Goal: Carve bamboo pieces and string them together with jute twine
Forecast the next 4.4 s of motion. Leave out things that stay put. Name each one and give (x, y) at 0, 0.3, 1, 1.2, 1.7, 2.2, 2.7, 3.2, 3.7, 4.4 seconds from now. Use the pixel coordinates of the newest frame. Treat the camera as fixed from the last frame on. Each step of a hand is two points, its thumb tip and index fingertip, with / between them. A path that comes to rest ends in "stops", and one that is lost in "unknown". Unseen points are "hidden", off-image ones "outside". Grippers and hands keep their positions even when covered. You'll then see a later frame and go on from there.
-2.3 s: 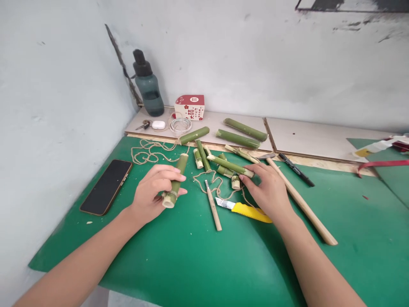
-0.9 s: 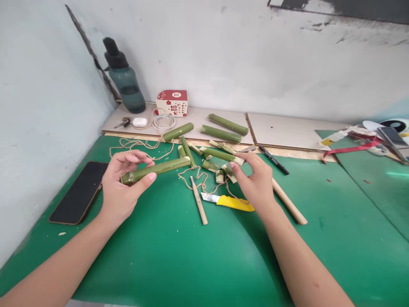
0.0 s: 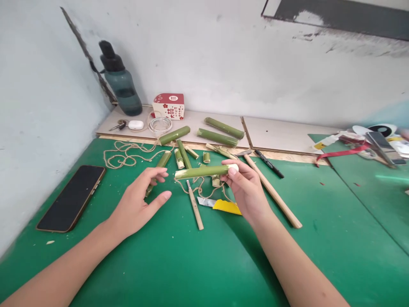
green bamboo tube with black marking: (204, 171) (195, 199) (178, 182) (173, 202) (160, 205) (145, 193) (147, 182) (143, 179) (148, 179) (174, 183)
wooden-handled carving chisel: (196, 207) (196, 207) (196, 207) (196, 207) (196, 207) (188, 191) (205, 185) (222, 179) (238, 173) (238, 173)
short piece of jute twine: (192, 186) (192, 186) (192, 186) (192, 186) (192, 186) (192, 186) (192, 186) (192, 186) (189, 184) (229, 218)
left hand: (167, 189)/(167, 171) (177, 208)/(179, 198) (148, 183)/(164, 180) (167, 194)/(173, 188) (165, 187)/(170, 187) (150, 174)/(160, 176) (146, 170)/(157, 176) (142, 167)/(155, 180) (149, 172)/(156, 185) (179, 171)/(185, 188)
right hand: (228, 166)/(224, 164) (211, 178)/(217, 192) (198, 192)/(205, 194) (177, 229)/(189, 216) (184, 225)/(181, 217) (196, 217)/(184, 216) (231, 177)/(220, 170) (234, 174)/(227, 172) (217, 185)/(212, 191) (227, 180)/(225, 183)

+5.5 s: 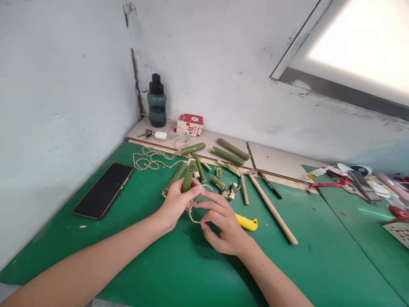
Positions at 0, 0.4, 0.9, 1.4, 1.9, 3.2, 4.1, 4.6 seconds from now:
green bamboo tube with black marking: (188, 180) (154, 158) (169, 165) (208, 199) (211, 208) (185, 181) (192, 187) (194, 188)
short piece of jute twine: (195, 205) (188, 204) (192, 210) (217, 228) (225, 214) (204, 214) (215, 219) (216, 219)
left hand: (204, 185)/(197, 188) (175, 158)/(166, 156) (187, 169)/(179, 165) (222, 217)/(211, 213) (221, 225)/(214, 221) (189, 172)/(189, 178) (199, 182)/(196, 185) (203, 186)/(198, 187)
right hand: (206, 223)/(203, 226) (207, 240)/(206, 244) (204, 220)/(205, 221) (219, 199)/(215, 204) (233, 191)/(228, 192) (204, 216)/(202, 217) (219, 203)/(220, 204) (217, 204)/(216, 204)

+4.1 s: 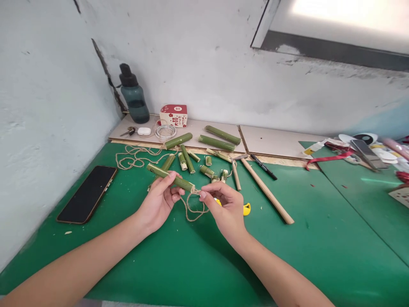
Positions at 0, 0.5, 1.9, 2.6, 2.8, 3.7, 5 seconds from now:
right hand: (201, 191)/(201, 192) (199, 193)/(196, 192) (201, 192)/(197, 181) (195, 198)/(195, 176) (202, 192)/(198, 177) (199, 191)/(201, 189) (198, 193)/(202, 191)

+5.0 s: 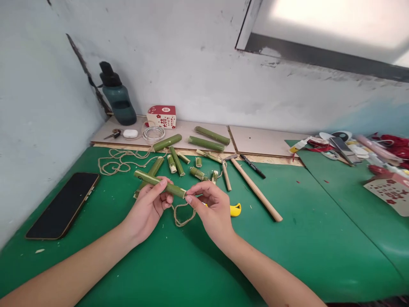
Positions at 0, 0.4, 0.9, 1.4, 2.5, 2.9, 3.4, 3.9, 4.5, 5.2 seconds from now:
green bamboo tube with black marking: (161, 184) (162, 184) (161, 183) (160, 181) (155, 179) (156, 182) (153, 181) (156, 182) stops
right hand: (186, 196)/(190, 195) (186, 195)/(196, 193) (186, 196)/(190, 194) (183, 198)/(187, 194) (186, 195)/(182, 188) (185, 195)/(189, 190) (186, 189)/(187, 195) (189, 189)/(190, 196) (184, 194)/(187, 189) (187, 191)/(188, 200)

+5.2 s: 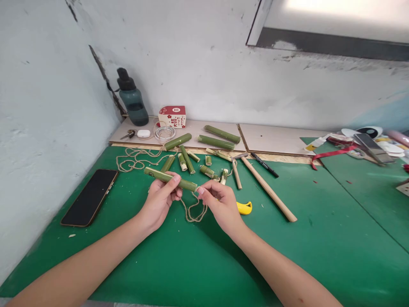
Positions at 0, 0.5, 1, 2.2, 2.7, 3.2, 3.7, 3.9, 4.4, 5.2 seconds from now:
green bamboo tube with black marking: (171, 179) (170, 179) (171, 179) (171, 180) (169, 178) (172, 181) (159, 173) (158, 172) (163, 175) (166, 177)
short piece of jute twine: (194, 211) (194, 215) (193, 211) (192, 210) (190, 210) (191, 210) (189, 204) (190, 204) (192, 202) (190, 205)
left hand: (181, 174)/(179, 179) (181, 174)/(179, 180) (181, 174)/(179, 179) (182, 175)/(178, 180) (181, 174)/(177, 178) (184, 178)/(180, 182) (172, 168)/(168, 172) (170, 166)/(166, 171) (175, 170)/(171, 173) (180, 174)/(173, 176)
right hand: (198, 188)/(199, 197) (194, 197)/(198, 207) (197, 191)/(196, 198) (196, 192)/(201, 192) (193, 195)/(196, 191) (191, 193)/(203, 189) (191, 193)/(190, 188) (191, 193)/(191, 191) (199, 190)/(199, 195) (196, 191)/(194, 190)

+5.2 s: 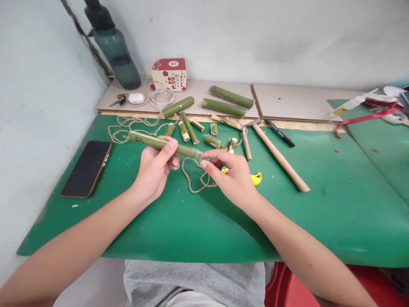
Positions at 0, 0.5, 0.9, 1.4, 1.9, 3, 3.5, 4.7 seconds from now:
green bamboo tube with black marking: (164, 145) (171, 148) (170, 148) (171, 148) (172, 150) (166, 145) (168, 146) (226, 165)
left hand: (181, 140)/(174, 144) (189, 145)/(182, 149) (188, 146)/(182, 149) (186, 144)/(181, 149) (189, 145)/(183, 150) (178, 137)/(175, 148) (185, 145)/(179, 148) (198, 188)/(194, 182)
right hand: (201, 162)/(199, 161) (203, 166)/(202, 173) (205, 166)/(202, 171) (203, 164)/(203, 168) (203, 163)/(208, 163) (197, 169)/(190, 159) (199, 163)/(200, 156) (216, 149)/(215, 150)

